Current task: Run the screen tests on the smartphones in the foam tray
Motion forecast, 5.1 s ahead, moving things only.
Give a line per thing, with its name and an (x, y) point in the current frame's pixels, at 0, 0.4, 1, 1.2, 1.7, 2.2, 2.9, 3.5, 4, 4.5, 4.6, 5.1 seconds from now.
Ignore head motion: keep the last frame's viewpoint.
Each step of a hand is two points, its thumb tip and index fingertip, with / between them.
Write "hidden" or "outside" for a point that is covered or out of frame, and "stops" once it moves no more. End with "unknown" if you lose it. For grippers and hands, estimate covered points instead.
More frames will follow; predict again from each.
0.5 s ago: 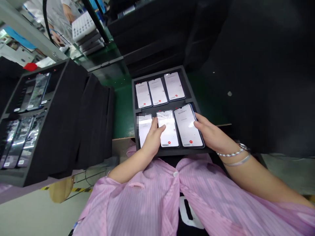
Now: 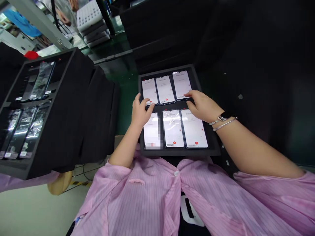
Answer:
left hand: (154, 100)/(149, 98) (149, 105)/(150, 102) (152, 115)/(146, 103) (152, 137)/(144, 121) (154, 142)/(148, 126) (154, 142)/(149, 126) (156, 140)/(148, 124) (155, 106)/(147, 97) (154, 107)/(148, 102) (153, 106)/(146, 99) (153, 106)/(146, 99) (150, 114)/(143, 104)
right hand: (188, 101)/(183, 95) (173, 106)/(166, 101) (199, 141)/(192, 132) (191, 150)/(181, 144) (186, 150)/(176, 148) (188, 151)/(178, 148) (214, 141)/(207, 139) (194, 96)/(185, 95) (178, 97)/(170, 96) (193, 91)/(187, 92) (193, 92)/(188, 94) (205, 102)/(195, 98)

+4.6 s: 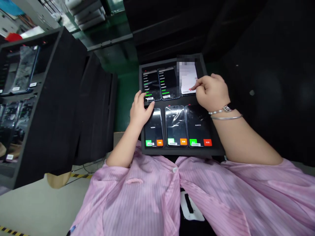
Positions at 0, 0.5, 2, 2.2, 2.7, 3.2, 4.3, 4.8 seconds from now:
left hand: (154, 102)/(147, 94) (151, 111)/(143, 100) (153, 139)/(146, 124) (153, 139)/(146, 124) (153, 139)/(147, 125) (154, 139)/(147, 125) (153, 140)/(147, 126) (162, 155)/(159, 146)
right hand: (200, 87)/(194, 89) (216, 99)/(205, 94) (202, 135)/(196, 130) (190, 146)/(184, 141) (174, 150)/(172, 134) (183, 155)/(182, 138) (175, 156)/(175, 139) (179, 149)/(180, 138)

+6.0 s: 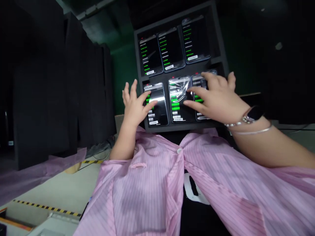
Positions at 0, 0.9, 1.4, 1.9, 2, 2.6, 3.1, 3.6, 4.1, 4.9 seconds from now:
left hand: (159, 104)/(150, 95) (158, 120)/(151, 109) (157, 119)/(150, 108) (154, 71)/(145, 68) (152, 61)/(144, 62) (150, 64)/(138, 53) (148, 66)/(145, 64) (149, 68)/(150, 70) stops
right hand: (186, 102)/(183, 92) (180, 127)/(176, 114) (191, 126)/(189, 110) (173, 64)/(173, 57) (167, 59)/(170, 53) (169, 65)/(165, 49) (167, 62)/(165, 50) (163, 69)/(166, 69) stops

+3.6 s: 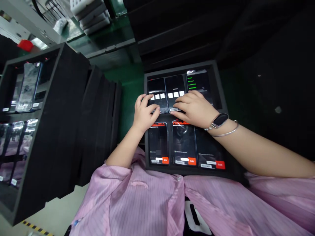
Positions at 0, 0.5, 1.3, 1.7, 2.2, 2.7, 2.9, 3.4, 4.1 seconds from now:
left hand: (158, 107)/(159, 108) (157, 107)/(159, 108) (156, 107)/(159, 107) (157, 107)/(159, 107) (159, 106)/(159, 104) (165, 102)/(158, 93) (165, 101)/(158, 95) (157, 100)/(153, 91) (154, 156)/(153, 142)
right hand: (171, 111)/(174, 109) (172, 111)/(173, 109) (173, 110)/(173, 109) (173, 110)/(173, 110) (173, 110)/(173, 109) (189, 96)/(184, 91) (214, 90)/(203, 86) (200, 97)/(194, 97) (198, 103)/(197, 103)

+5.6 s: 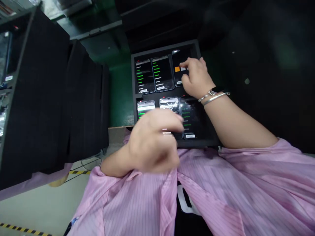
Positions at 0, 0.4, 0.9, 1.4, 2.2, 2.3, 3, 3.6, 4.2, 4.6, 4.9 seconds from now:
left hand: (170, 140)/(167, 122) (147, 113)/(138, 99) (150, 92)/(142, 85) (148, 91)/(139, 83) (150, 144)/(142, 128) (151, 144)/(143, 128) (155, 139)/(146, 123) (157, 145)/(156, 139) stops
right hand: (181, 74)/(174, 64) (177, 92)/(169, 79) (167, 88)/(161, 79) (189, 80)/(183, 75) (181, 146)/(176, 137) (178, 146)/(173, 137) (165, 144)/(165, 128) (165, 148)/(166, 136) stops

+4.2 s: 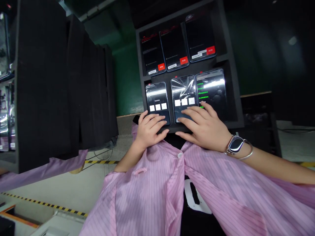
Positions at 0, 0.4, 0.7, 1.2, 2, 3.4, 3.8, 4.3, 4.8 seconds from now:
left hand: (167, 129)/(166, 124) (168, 129)/(166, 124) (168, 129)/(167, 123) (169, 130)/(167, 124) (170, 120)/(162, 101) (155, 74)/(150, 68) (182, 75)/(173, 59) (183, 66)/(173, 29) (160, 118)/(153, 105)
right hand: (177, 131)/(178, 120) (177, 132)/(178, 120) (177, 132)/(179, 120) (177, 132)/(179, 120) (209, 119)/(214, 97) (197, 129)/(204, 121) (197, 126)/(204, 117) (198, 128)/(206, 118) (197, 129)/(206, 120)

